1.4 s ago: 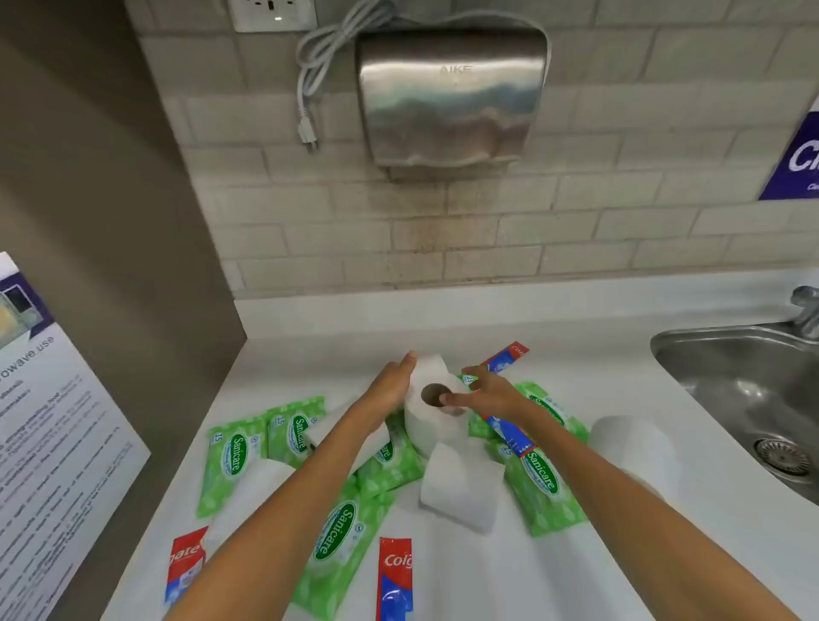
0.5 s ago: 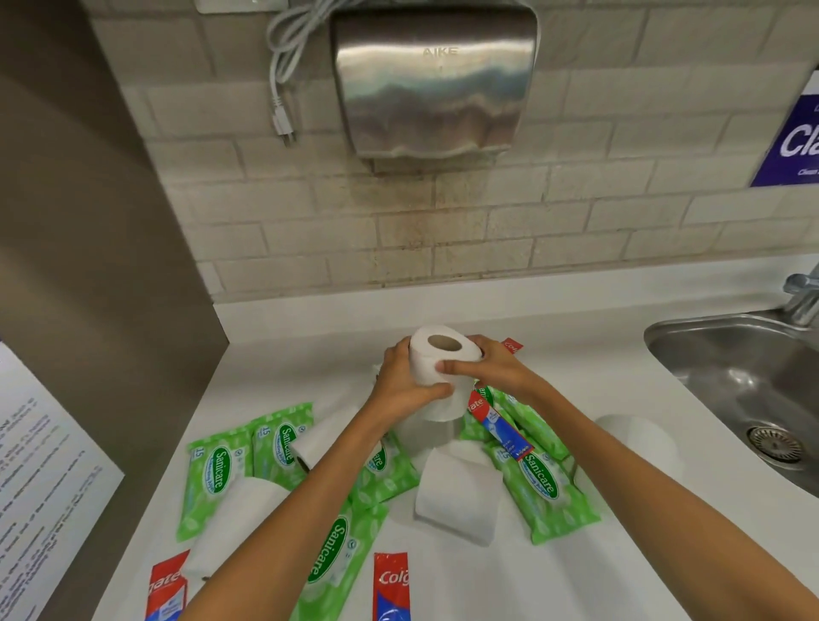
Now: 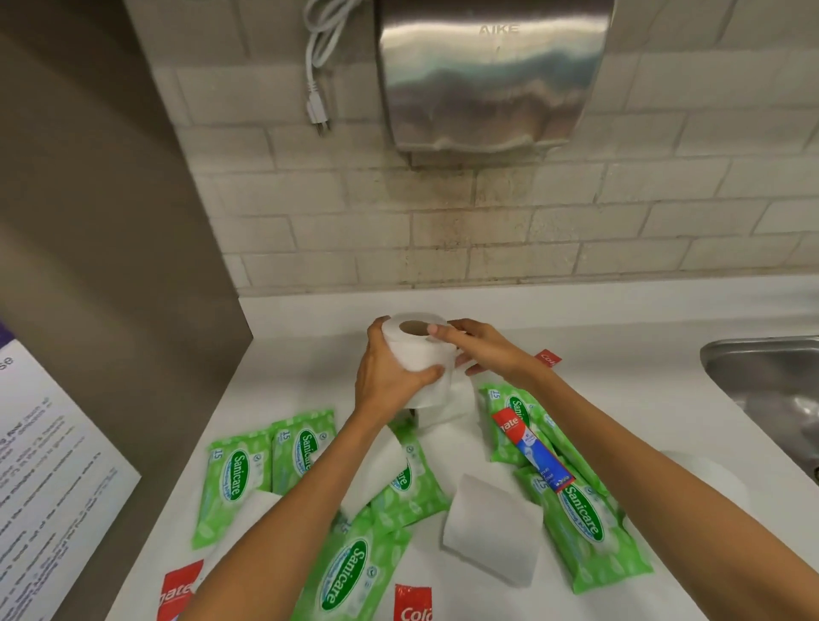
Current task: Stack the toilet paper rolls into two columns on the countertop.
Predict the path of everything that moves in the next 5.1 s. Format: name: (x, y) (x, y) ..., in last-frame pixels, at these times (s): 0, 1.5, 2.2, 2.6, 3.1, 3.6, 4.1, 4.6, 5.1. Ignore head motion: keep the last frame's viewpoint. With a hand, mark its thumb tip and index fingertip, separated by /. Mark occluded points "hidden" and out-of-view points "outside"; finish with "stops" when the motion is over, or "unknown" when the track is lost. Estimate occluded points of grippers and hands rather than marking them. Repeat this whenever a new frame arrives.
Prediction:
white toilet paper roll: (420, 359) (306, 329) stops
white toilet paper roll: (710, 476) (710, 476) (710, 476) (710, 476) (710, 476) (711, 507) (551, 362) (402, 326) (356, 331)
left hand: (442, 364)/(389, 316) (325, 338)/(279, 316) (340, 305)/(338, 291) (495, 352)/(487, 338) (602, 443)/(586, 437) (602, 446)/(585, 440) (464, 372)/(461, 362) (347, 366)/(345, 356) (319, 362)/(315, 354)
right hand: (431, 325)/(437, 328) (387, 323)/(395, 324) (394, 302)/(401, 301) (517, 348)/(522, 348) (664, 460)/(743, 457) (673, 465)/(743, 476) (525, 354)/(580, 331) (380, 328)/(429, 297) (344, 345)/(383, 306)

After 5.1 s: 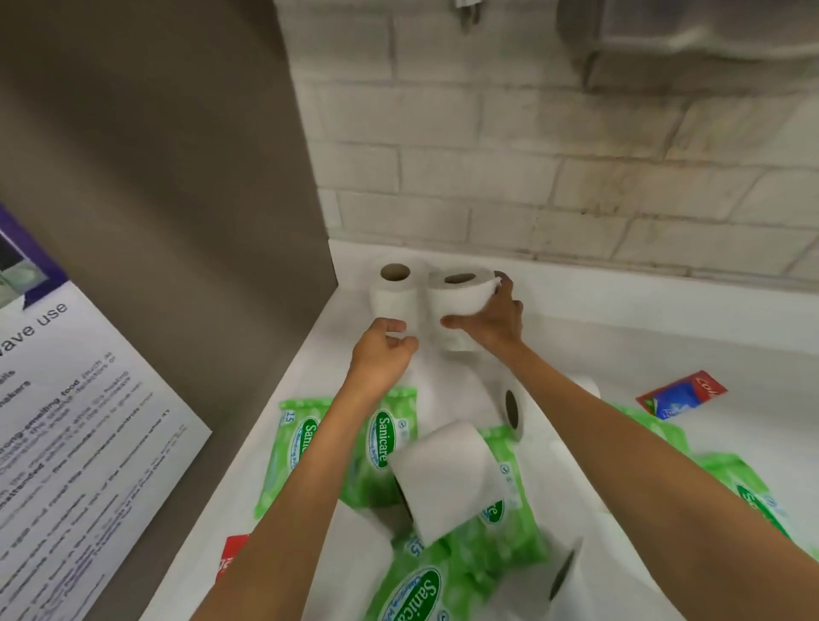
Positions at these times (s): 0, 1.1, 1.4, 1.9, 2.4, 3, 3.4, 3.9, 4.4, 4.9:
white toilet paper roll: (346, 563) (346, 563) (346, 563) (346, 563) (346, 563) (336, 577) (311, 509) (368, 370) (376, 277) (387, 236)
left hand: (412, 339)/(408, 326) (412, 329)/(404, 318) (412, 328)/(404, 318) (429, 330)/(419, 316) (386, 443)/(359, 402) (376, 583)/(308, 479) (354, 495)/(283, 440) (401, 361)/(344, 319) (406, 288)/(349, 254) (412, 247)/(355, 212)
right hand: (441, 318)/(494, 276) (439, 317)/(490, 294) (443, 315)/(493, 292) (461, 311)/(485, 299) (441, 394)/(450, 379) (421, 431)/(422, 411) (425, 410)/(426, 389) (402, 348)/(404, 334) (425, 290)/(435, 272) (462, 266)/(471, 255)

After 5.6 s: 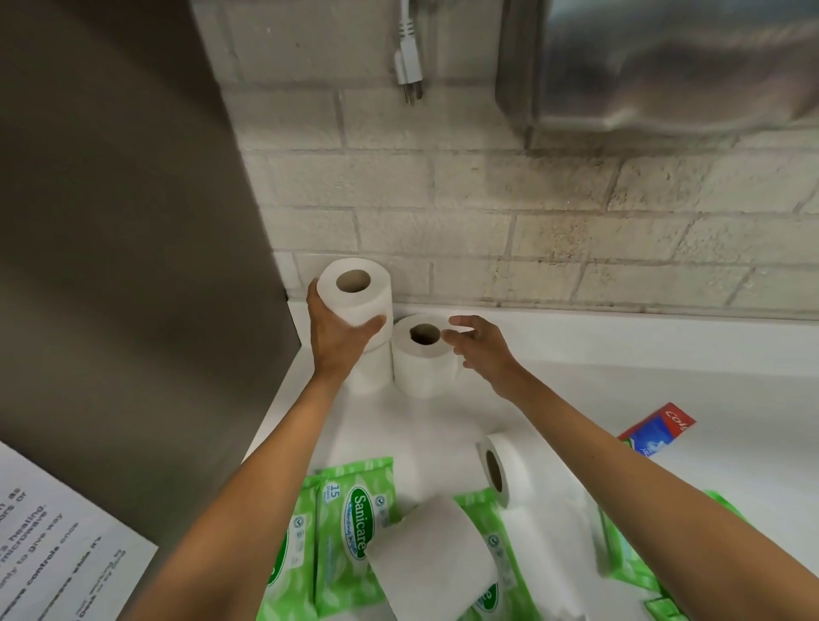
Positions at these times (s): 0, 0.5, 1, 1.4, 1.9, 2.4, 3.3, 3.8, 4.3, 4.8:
white toilet paper roll: (433, 560) (433, 560) (433, 560) (437, 560) (435, 551) (457, 499) (450, 314) (429, 308) stops
left hand: (385, 316)/(326, 277) (388, 334)/(304, 304) (437, 399)/(406, 376) (481, 591)/(434, 468) (468, 581)/(419, 483) (460, 504)/(469, 477) (373, 391)/(361, 372) (384, 391)/(370, 373) (385, 400)/(370, 381) (385, 402)/(367, 383)
right hand: (441, 330)/(447, 319) (449, 334)/(455, 323) (509, 369)/(508, 354) (514, 444)/(510, 431) (518, 488)/(512, 466) (470, 497)/(456, 479) (422, 325)/(458, 291) (405, 322)/(445, 287) (400, 324)/(436, 286) (406, 327)/(438, 283)

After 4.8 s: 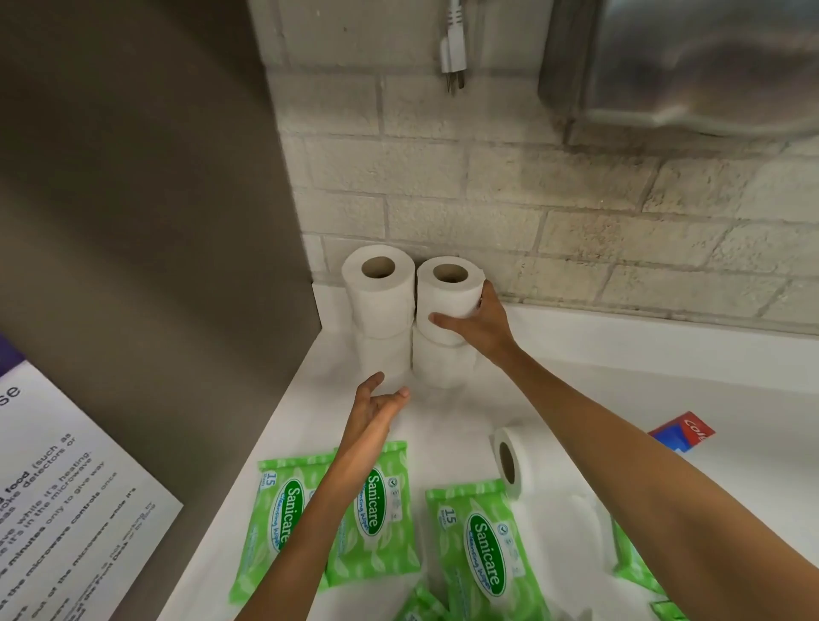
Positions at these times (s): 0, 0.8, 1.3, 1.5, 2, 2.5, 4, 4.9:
white toilet paper roll: (531, 461) (558, 465) (562, 452) (558, 450) (446, 374) (394, 378) (379, 379) (379, 379)
left hand: (405, 388)/(387, 368) (566, 477)/(533, 401) (554, 497)/(542, 415) (560, 490)/(535, 414) (476, 392)/(419, 350) (418, 397)/(368, 364) (406, 408)/(328, 370) (502, 554)/(480, 513)
right hand: (429, 316)/(463, 275) (604, 402)/(597, 396) (631, 437)/(621, 434) (616, 428)/(609, 426) (550, 403)/(546, 403) (518, 391)/(514, 390) (528, 407)/(522, 405) outside

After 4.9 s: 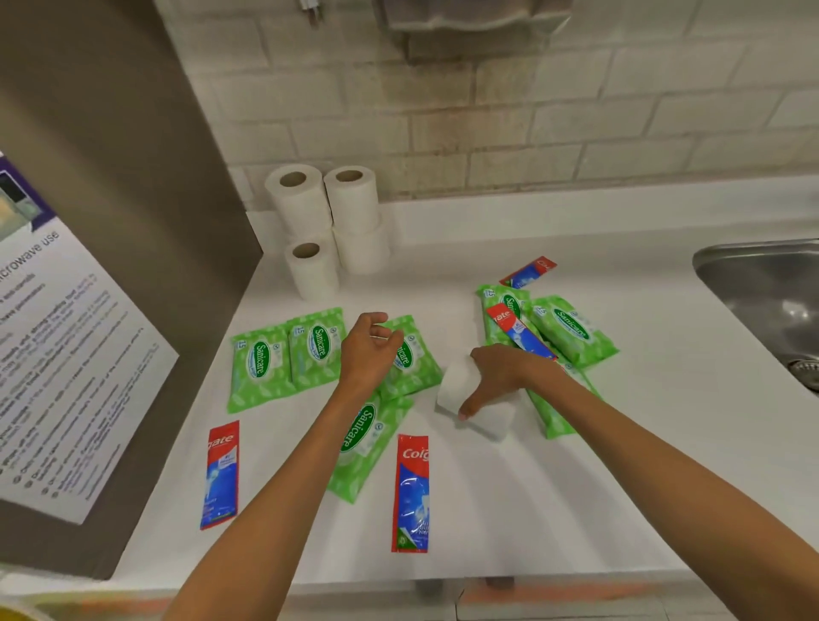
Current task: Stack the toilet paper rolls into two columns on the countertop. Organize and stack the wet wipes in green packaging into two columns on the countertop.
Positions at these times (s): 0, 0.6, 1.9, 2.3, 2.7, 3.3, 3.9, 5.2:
white toilet paper roll: (476, 396) (409, 287) (356, 264) stops
green Sanicare wet wipes pack: (317, 347) (317, 347) (317, 347) (317, 347) (320, 348) (314, 344) (407, 293) (446, 258)
left hand: (397, 328)/(384, 315) (346, 304)/(338, 291) (307, 301)/(299, 288) (284, 307)/(275, 294) (260, 321)/(249, 308) (268, 330)/(260, 317) (397, 304)/(402, 303) (465, 274)/(452, 255)
right hand: (456, 412)/(471, 368) (394, 295)/(407, 262) (336, 284)/(377, 251) (339, 297)/(352, 287) (306, 336)/(339, 316) (316, 332)/(339, 324) (406, 274)/(420, 280) (520, 240)/(513, 247)

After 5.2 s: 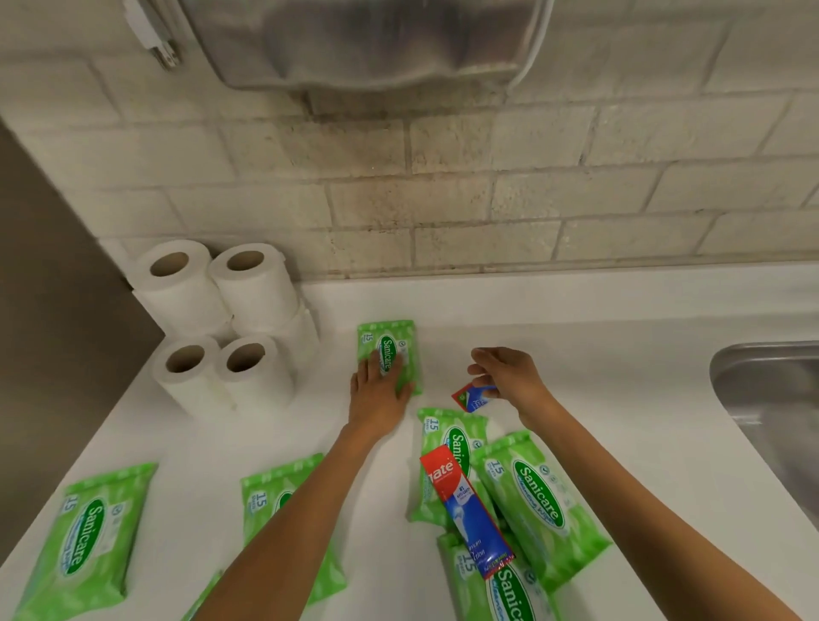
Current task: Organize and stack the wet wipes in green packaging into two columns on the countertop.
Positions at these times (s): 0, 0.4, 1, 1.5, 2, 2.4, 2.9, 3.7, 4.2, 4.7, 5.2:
green Sanicare wet wipes pack: (289, 525) (289, 525) (289, 525) (293, 529) (292, 520) (321, 472) (373, 429) (392, 351) stops
left hand: (410, 380)/(397, 349) (408, 378)/(399, 344) (298, 441)/(286, 415) (212, 539)/(201, 511) (213, 533)/(213, 503) (293, 475)/(293, 505) (350, 440)/(351, 432) (377, 349)/(375, 351) (430, 365)/(380, 327) (418, 358)/(368, 329) (417, 347)/(369, 329)
right hand: (475, 350)/(469, 354) (478, 355)/(473, 359) (395, 405)/(391, 406) (283, 518)/(328, 530) (285, 508)/(306, 529) (320, 466)/(339, 463) (379, 423)/(404, 417) (457, 343)/(462, 341) (455, 345)/(454, 347) (461, 345)/(458, 345) (462, 343)/(460, 346)

